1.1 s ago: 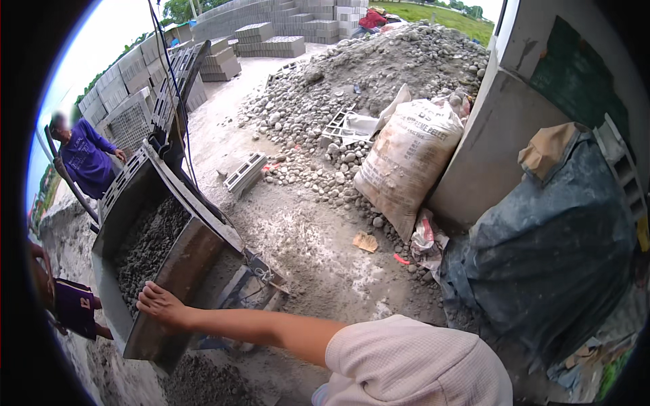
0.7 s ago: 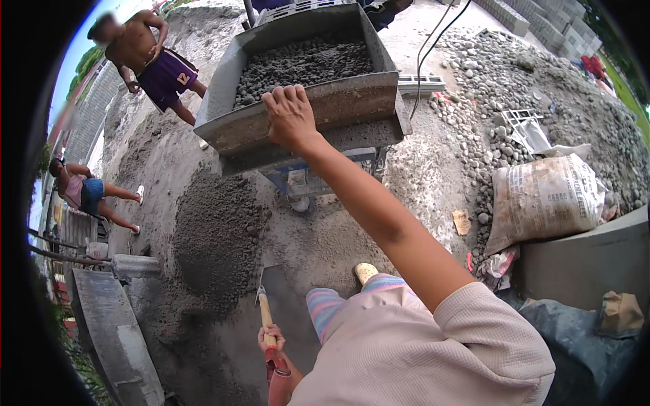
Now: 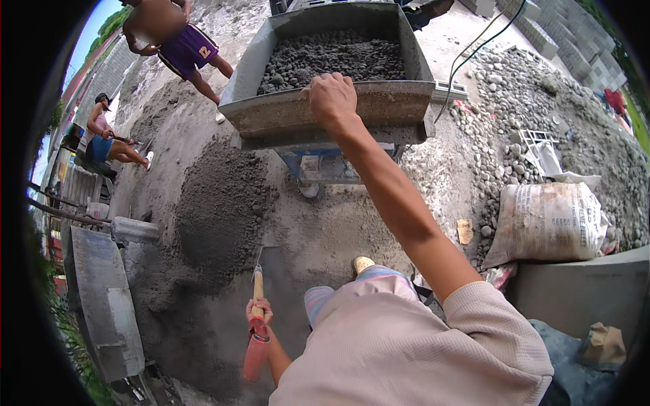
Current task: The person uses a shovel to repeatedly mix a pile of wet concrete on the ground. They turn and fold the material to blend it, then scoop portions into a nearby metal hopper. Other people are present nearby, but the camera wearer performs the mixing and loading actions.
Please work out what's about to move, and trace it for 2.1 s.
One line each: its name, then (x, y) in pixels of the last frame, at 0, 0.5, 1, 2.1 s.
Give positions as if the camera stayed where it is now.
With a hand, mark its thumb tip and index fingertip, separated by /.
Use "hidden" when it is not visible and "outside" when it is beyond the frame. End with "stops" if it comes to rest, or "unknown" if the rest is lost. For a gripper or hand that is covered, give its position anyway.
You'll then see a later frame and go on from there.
shovel with wooden shaft and red handle: (258, 294) (255, 287) (257, 287) (283, 336)
left hand: (250, 300)/(258, 297) (244, 294)/(253, 291) (261, 318)/(268, 316) (309, 318)/(311, 318)
right hand: (303, 94)/(312, 91) (298, 107)/(306, 95) (268, 361)/(250, 342) (335, 398)/(340, 390)

